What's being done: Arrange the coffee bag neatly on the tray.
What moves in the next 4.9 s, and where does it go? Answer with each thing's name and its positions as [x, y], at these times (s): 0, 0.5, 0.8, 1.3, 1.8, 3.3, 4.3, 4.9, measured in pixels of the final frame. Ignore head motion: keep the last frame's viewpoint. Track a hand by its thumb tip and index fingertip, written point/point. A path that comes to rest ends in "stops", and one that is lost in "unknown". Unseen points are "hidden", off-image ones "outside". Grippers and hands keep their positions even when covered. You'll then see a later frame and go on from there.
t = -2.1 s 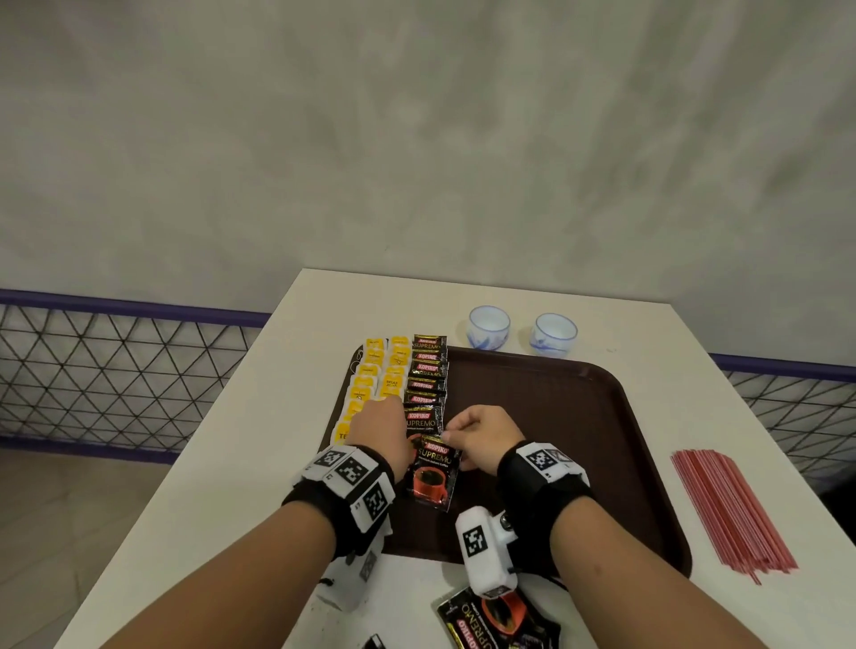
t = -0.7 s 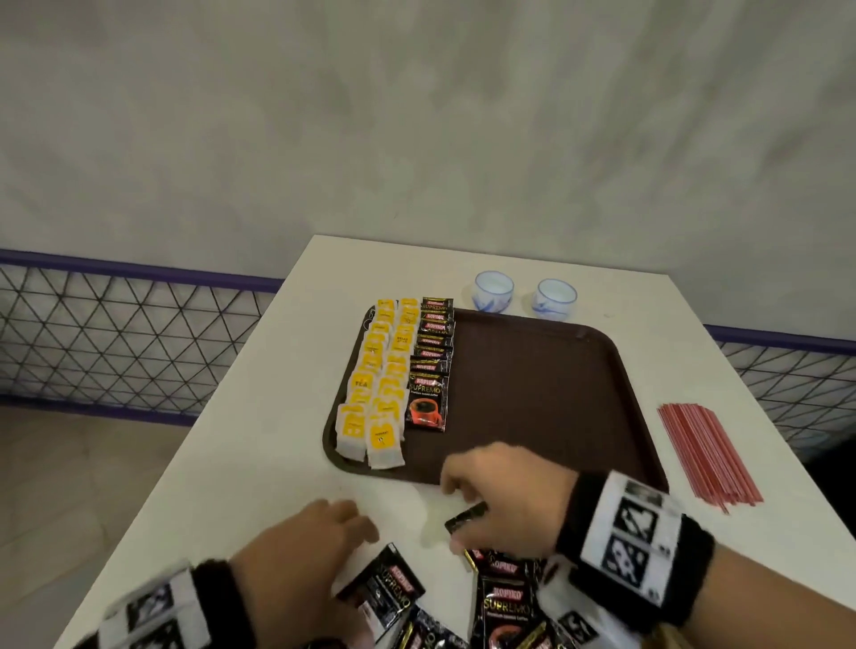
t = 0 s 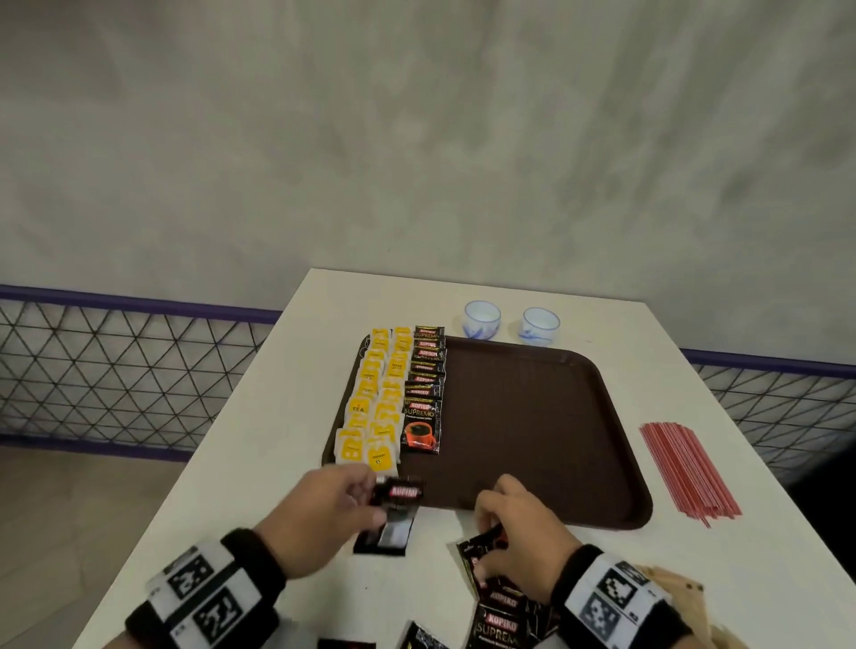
black coffee sachet: [389, 518] [424, 422] [401, 430] [432, 429] [431, 419] [423, 418] stops
black coffee sachet: [484, 555] [498, 445] [485, 435] [483, 437] [443, 455] [422, 453] stops
black coffee sachet: hidden hidden hidden hidden hidden [483, 626] [461, 630] [470, 454]
black coffee sachet: hidden [487, 551] [487, 551] [487, 551] [487, 551] [487, 551] [469, 536] [432, 528]
black coffee sachet: hidden [474, 578] [474, 578] [474, 578] [474, 578] [474, 578] [457, 564] [404, 580]
left hand: [384, 516]/[365, 515] [423, 411]/[408, 416] [413, 410]/[405, 424] [424, 422]/[430, 402] [420, 426]/[430, 383] [409, 470]/[386, 394] [443, 544]/[443, 548] [404, 524]/[403, 530]
right hand: [469, 568]/[480, 536] [508, 436]/[511, 427] [497, 425]/[507, 423] [492, 433]/[499, 410] [458, 444]/[461, 426] [493, 538]/[504, 506] [479, 604]/[490, 600] [496, 451]/[499, 453]

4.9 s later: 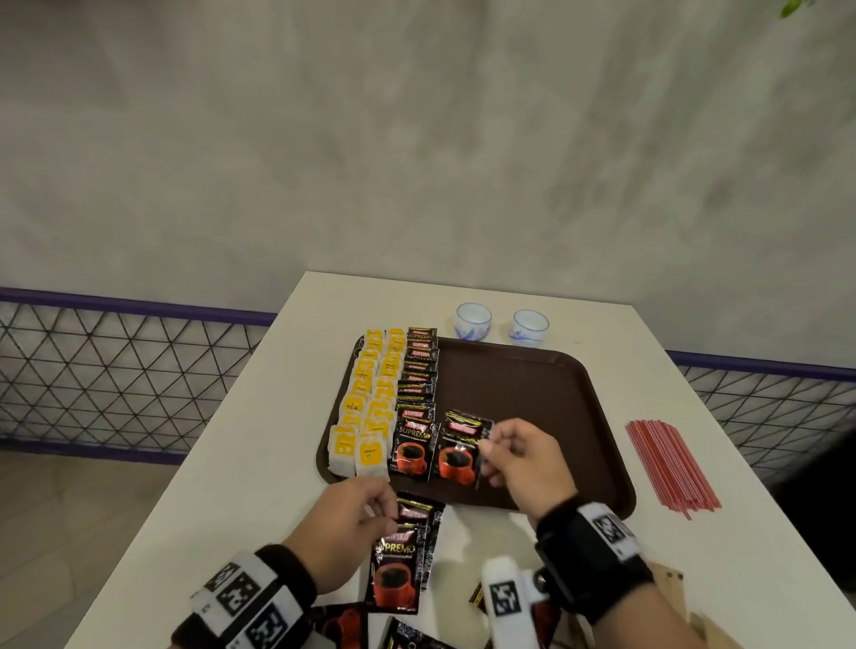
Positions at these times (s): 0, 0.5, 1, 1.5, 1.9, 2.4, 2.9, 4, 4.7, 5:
black coffee sachet: [460, 448] [414, 460] [406, 447] hidden hidden hidden hidden hidden hidden hidden
black coffee sachet: [423, 519] [404, 512] [411, 491] [419, 459] [414, 457] stops
black coffee sachet: [396, 569] [377, 560] [391, 533] [393, 531] [378, 539] [409, 514] [535, 486] [469, 361] [451, 353] [453, 356]
black coffee sachet: hidden hidden hidden hidden hidden [505, 594] [515, 601] [411, 377] [405, 371] [405, 371]
left hand: [396, 516]/[395, 521] [375, 515]/[375, 519] [386, 491]/[386, 495] [388, 503]/[385, 513] [373, 516]/[369, 521] [393, 476]/[387, 477] [492, 623]/[499, 543] [385, 390]/[419, 363] [380, 389]/[397, 358] [387, 387]/[399, 356]
right hand: [485, 446]/[488, 447] [436, 451]/[438, 451] [423, 462]/[422, 475] [438, 453]/[442, 465] [419, 455]/[432, 455] [431, 491]/[426, 486] [546, 488]/[550, 491] [479, 363]/[480, 355] [458, 358]/[464, 350] [464, 345]/[470, 341]

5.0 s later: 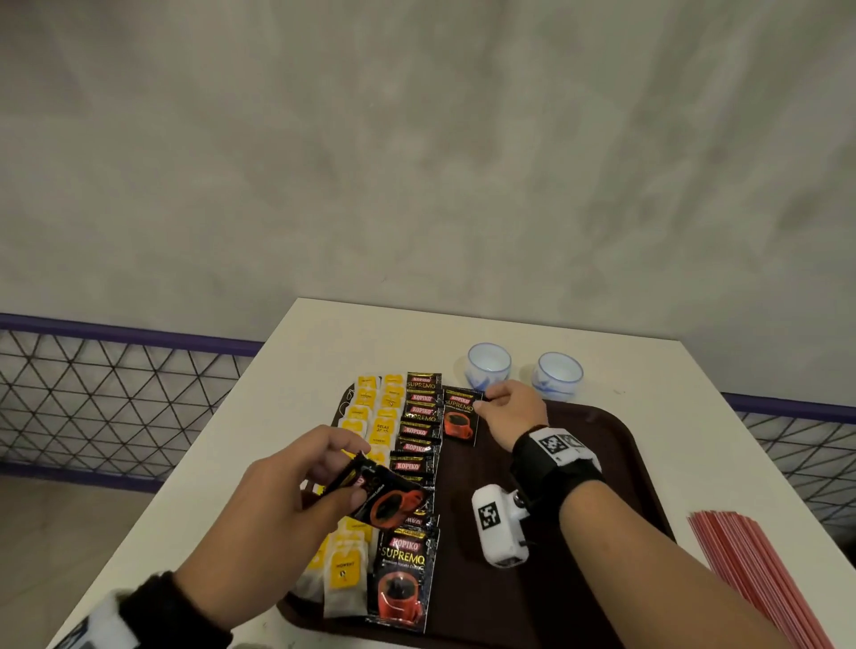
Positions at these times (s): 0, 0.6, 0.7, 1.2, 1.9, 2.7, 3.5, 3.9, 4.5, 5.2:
black coffee sachet: [461, 415] [456, 394] stops
black coffee sachet: [379, 495] [437, 470] [469, 435] [462, 420] [461, 423] [462, 416] [463, 415] [461, 404] stops
left hand: [360, 496]/[375, 458] [409, 486]/[409, 448] [397, 481]/[394, 443] [353, 490]/[354, 456] [331, 489]/[336, 454] [323, 488]/[327, 451] [300, 509]/[305, 491] outside outside outside
right hand: [476, 402]/[483, 396] [462, 480]/[461, 477] [485, 456]/[487, 447] [462, 434]/[477, 432] [472, 409]/[478, 412] [469, 400]/[476, 403] [475, 404]/[488, 404] outside outside outside

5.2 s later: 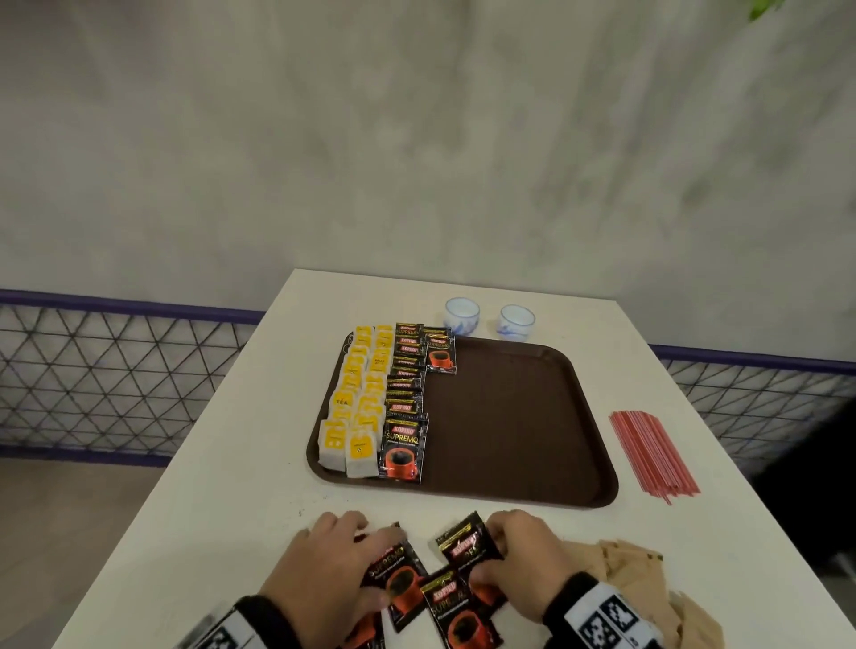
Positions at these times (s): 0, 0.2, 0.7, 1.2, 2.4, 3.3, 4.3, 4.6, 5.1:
black coffee sachet: [472, 555] [487, 460] [449, 371] [438, 362] [437, 346] [437, 346] hidden hidden hidden
black coffee sachet: [459, 612] [459, 612] hidden hidden [453, 371] [440, 373] stops
black coffee sachet: [397, 578] [397, 568] hidden hidden [357, 524] [362, 501] [413, 428] [397, 427] [452, 374]
left hand: [400, 585]/[415, 518] [407, 576]/[416, 525] outside [340, 469]/[356, 486] [376, 478]/[364, 461] [358, 505]/[360, 502] [403, 434]/[404, 398] [405, 415]/[406, 386] [357, 455]/[346, 430]
right hand: [468, 574]/[476, 558] [480, 476]/[475, 463] [465, 374]/[469, 365] [449, 363]/[457, 355] [467, 388]/[461, 380] [447, 374]/[457, 372] [442, 436]/[442, 418] [418, 440]/[410, 428] [468, 391]/[470, 387]

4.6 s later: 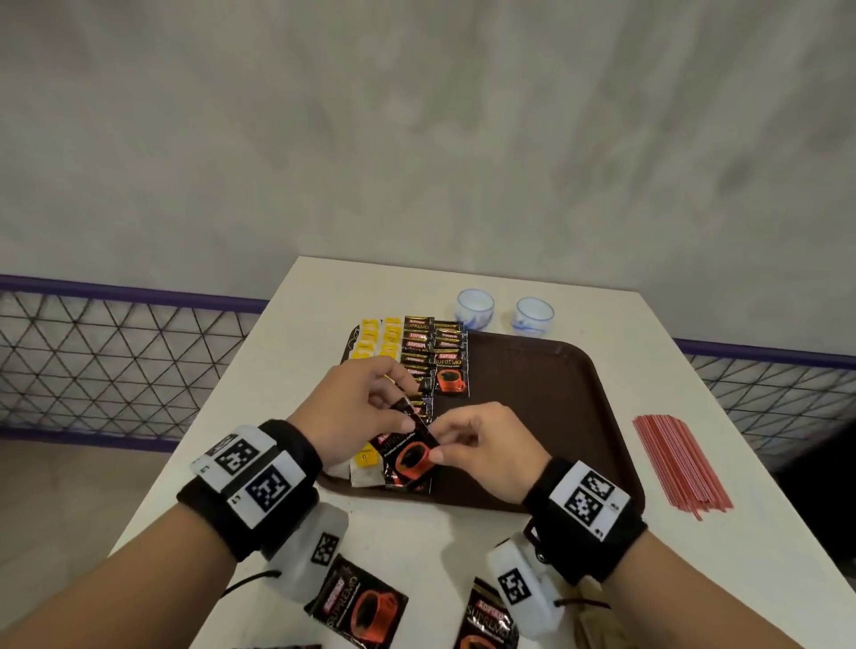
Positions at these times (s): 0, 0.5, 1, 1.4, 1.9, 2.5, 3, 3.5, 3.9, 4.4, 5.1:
black coffee sachet: [405, 446] [466, 377] [450, 376] [452, 380] [450, 358] [450, 358] hidden hidden hidden hidden hidden
black coffee sachet: [357, 604] [357, 604] [371, 589] [371, 584] [405, 492] [456, 393] [450, 389] [451, 382] [451, 382] [451, 382] hidden
black coffee sachet: hidden hidden hidden hidden hidden hidden hidden [322, 568] [404, 467] [475, 407] hidden
left hand: [414, 427]/[416, 395] [361, 469]/[349, 441] [375, 578]/[360, 523] [347, 543]/[350, 539] [387, 454]/[403, 446] [281, 574]/[293, 552] unknown
right hand: [428, 453]/[420, 440] [481, 393]/[484, 389] [466, 388]/[470, 387] [470, 388]/[478, 384] [417, 484]/[420, 483] [469, 400]/[475, 395] [463, 393]/[469, 393] [436, 404]/[438, 399] [423, 453]/[418, 446] [487, 424]/[490, 418] unknown

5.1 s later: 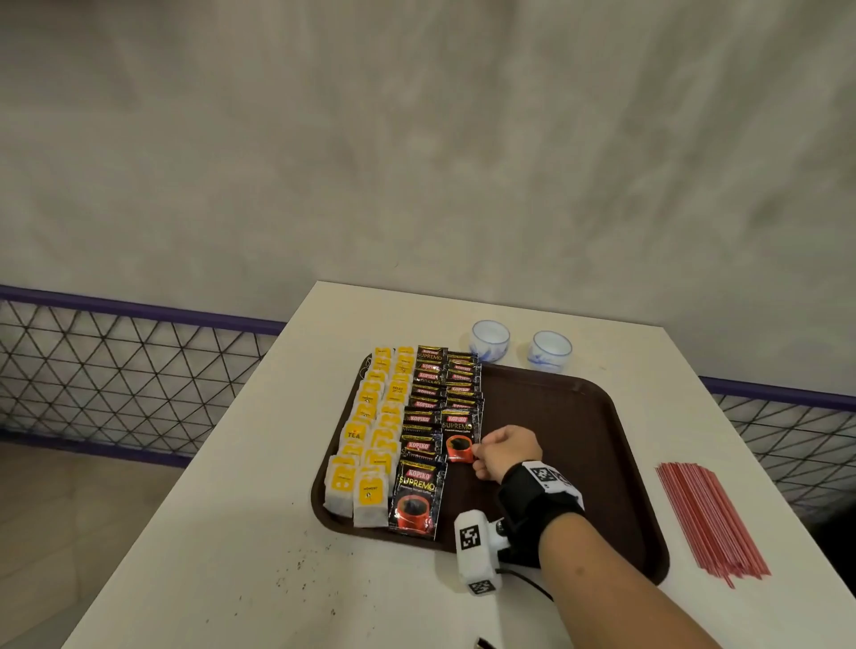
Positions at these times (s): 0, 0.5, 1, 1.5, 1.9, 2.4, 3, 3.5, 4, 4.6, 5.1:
black coffee sachet: hidden hidden hidden [387, 552] [480, 450] [465, 447] [461, 449] [457, 447] [457, 447] hidden hidden
black coffee sachet: hidden hidden hidden [362, 632] [362, 632] [364, 617] [374, 615] [404, 513] [487, 467] [461, 464] [464, 485]
black coffee sachet: [484, 644] [484, 644] [484, 644] [484, 644] [484, 644] [484, 644] [484, 644] [484, 644] [484, 644] [453, 633] [429, 624]

